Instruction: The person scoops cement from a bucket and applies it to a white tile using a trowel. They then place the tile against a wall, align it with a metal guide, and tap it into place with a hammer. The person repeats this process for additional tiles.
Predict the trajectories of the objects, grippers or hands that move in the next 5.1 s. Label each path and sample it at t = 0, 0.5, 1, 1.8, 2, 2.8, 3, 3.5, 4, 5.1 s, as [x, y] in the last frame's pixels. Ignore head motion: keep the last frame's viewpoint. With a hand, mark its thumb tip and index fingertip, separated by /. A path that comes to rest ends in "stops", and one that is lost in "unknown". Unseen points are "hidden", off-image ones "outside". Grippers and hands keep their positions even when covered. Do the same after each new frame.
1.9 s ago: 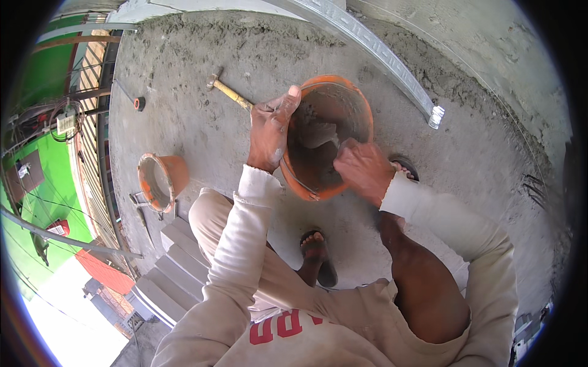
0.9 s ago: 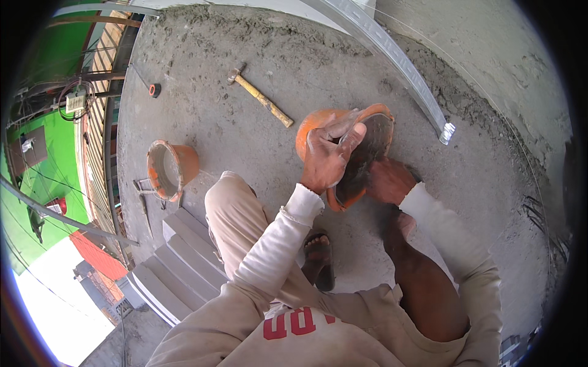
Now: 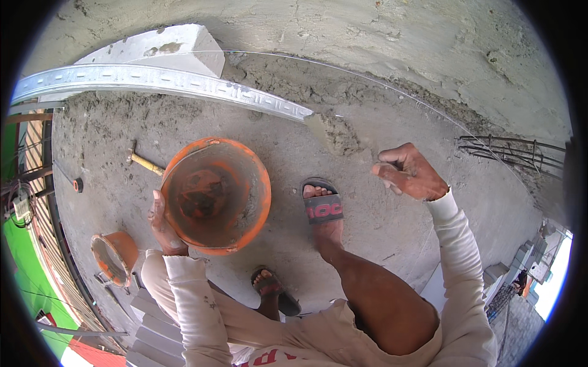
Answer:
orange mortar bucket: [215, 195] [226, 195] [236, 190] [225, 195] [216, 198] [218, 195] [220, 198] [209, 199] [149, 221] [80, 191]
wooden-handled trowel: [354, 149] [315, 158] [270, 224] [228, 174] [232, 196] [254, 216] [260, 220] [329, 82] [264, 150] [159, 137]
left hand: [155, 190]/[176, 182] [184, 178]/[197, 173] [194, 177]/[204, 175] [176, 177]/[190, 176] [171, 181]/[187, 179] [229, 170]/[230, 158] [216, 178]/[220, 165] [159, 195]/[174, 191] [112, 228]/[120, 227] [92, 211]/[95, 207]
right hand: [376, 171]/[391, 181] [334, 178]/[341, 171] [286, 227]/[298, 244] [244, 197]/[254, 194] [258, 209]/[260, 205] [263, 224]/[263, 214] [260, 227]/[270, 234] [330, 120]/[351, 131] [296, 178]/[305, 167] [169, 147]/[179, 146]

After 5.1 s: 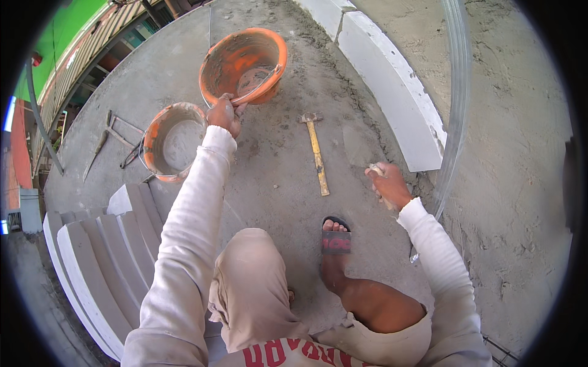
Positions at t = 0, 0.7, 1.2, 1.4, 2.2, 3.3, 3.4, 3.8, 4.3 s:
wooden-handled trowel: [369, 158] [304, 36] [308, 47] [320, 62] [344, 69] [428, 287] [440, 289] [440, 293] [389, 273]
left hand: [228, 94]/[232, 95] [268, 123]/[251, 114] [265, 129]/[246, 119] [262, 128]/[244, 118] [262, 126]/[244, 117] [242, 121]/[228, 111] [242, 115]/[227, 105] [257, 104]/[239, 92] [252, 116]/[228, 110]
right hand: [370, 174]/[373, 180] [303, 39]/[304, 42] [307, 51]/[306, 56] [318, 68]/[318, 72] [345, 77]/[352, 79] [423, 306]/[427, 303] [433, 301]/[439, 296] [429, 303]/[435, 303] [386, 290]/[388, 289]

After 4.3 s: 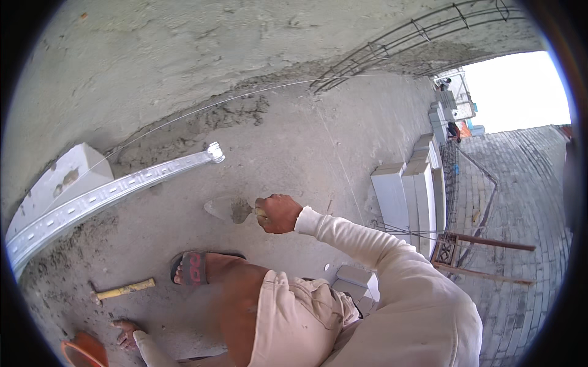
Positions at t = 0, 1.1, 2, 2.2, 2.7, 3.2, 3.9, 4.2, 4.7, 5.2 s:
wooden-handled trowel: [242, 210] [85, 220] [99, 246] [158, 241] [289, 120] [289, 124] [252, 129] [269, 128] [255, 133] [247, 124]
left hand: [111, 318]/[114, 341] [117, 319]/[118, 335] [118, 321]/[119, 338] [116, 321]/[117, 337] [112, 325]/[109, 335] [127, 338]/[126, 335] [117, 336]/[121, 336] [116, 329]/[125, 337] stops
right hand: [262, 219]/[262, 208] [95, 225]/[99, 213] [111, 247]/[119, 238] [183, 247]/[188, 238] [299, 129]/[294, 119] [291, 128]/[291, 137] [262, 139]/[271, 135] [275, 135]/[284, 131] [266, 137]/[269, 133] [263, 132]/[262, 126]

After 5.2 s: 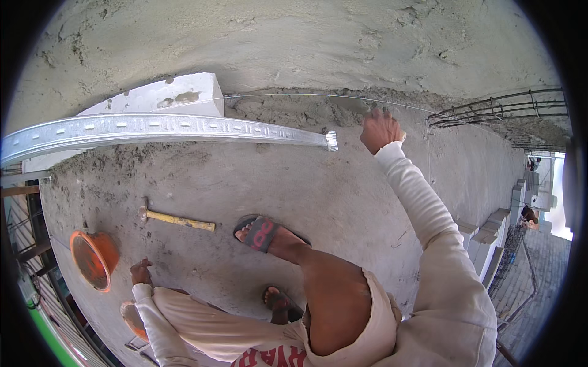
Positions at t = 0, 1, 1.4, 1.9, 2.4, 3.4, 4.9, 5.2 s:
wooden-handled trowel: [361, 116] [189, 145] [229, 148] [252, 159] [343, 143] [281, 103] [397, 173] [391, 153]
left hand: [149, 254]/[152, 260] [158, 277]/[163, 283] [155, 278]/[161, 284] [159, 274]/[164, 279] [158, 265]/[162, 273] [159, 264]/[163, 271] [175, 226]/[166, 223] [130, 140]/[134, 142]
right hand: [375, 129]/[374, 123] [201, 145]/[210, 138] [239, 151]/[249, 148] [257, 167]/[267, 163] [366, 156]/[369, 152] [299, 115]/[310, 112] [400, 193]/[404, 194] [390, 170]/[395, 170]

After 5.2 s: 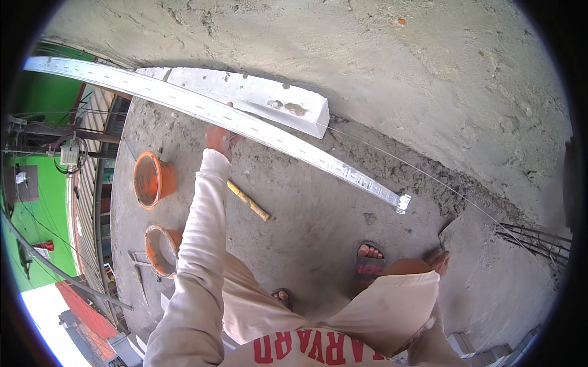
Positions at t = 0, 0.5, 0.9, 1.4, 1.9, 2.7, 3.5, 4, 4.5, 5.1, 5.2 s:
yellow-handled hammer: [246, 199] [246, 199] [246, 199] [246, 199] [242, 182] [313, 166] [309, 163] [291, 151] [282, 154] [293, 192] [296, 206]
left hand: [227, 112]/[230, 114] [213, 121]/[215, 121] [276, 223]/[255, 227] [272, 254]/[259, 253] [211, 186]/[206, 183] [268, 90]/[274, 100] [269, 91]/[274, 99] [274, 86]/[251, 98] [273, 87]/[252, 98] [269, 87]/[247, 102] [261, 91]/[246, 106]
right hand: [438, 250]/[442, 252] [431, 249]/[437, 251] [437, 253]/[444, 254] [342, 223]/[347, 226] [261, 203]/[264, 194] [332, 203]/[338, 193] [330, 200]/[337, 192] [306, 194]/[310, 182] [297, 186]/[304, 174] [315, 214]/[324, 210] [320, 224]/[330, 222]

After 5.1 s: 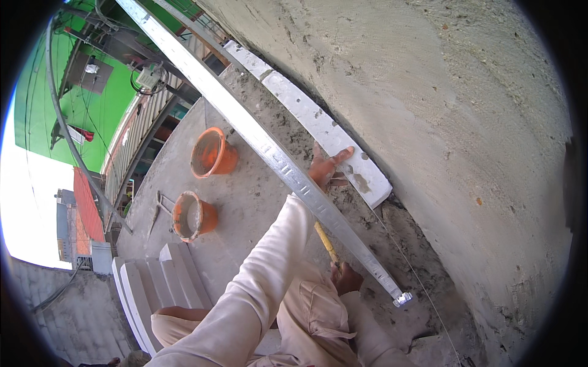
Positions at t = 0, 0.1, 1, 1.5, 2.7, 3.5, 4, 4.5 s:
wooden-handled trowel: [421, 345] [421, 345] [421, 345] [421, 347] [267, 149] [265, 103] [282, 124] [271, 140]
yellow-handled hammer: [324, 239] [321, 250] [330, 266] hidden [349, 268] stops
left hand: [350, 149]/[327, 146] [342, 148]/[324, 149] [290, 183]/[288, 194] [307, 241]/[287, 218] [295, 232]/[261, 226] [295, 232]/[264, 226] [294, 232]/[265, 227] [293, 234]/[260, 228]
right hand: [331, 266]/[341, 267] [330, 275]/[339, 278] [343, 295]/[349, 290] [401, 357]/[408, 361] [278, 154]/[281, 158] [275, 114]/[278, 106] [288, 140]/[297, 131] [277, 141]/[282, 144]

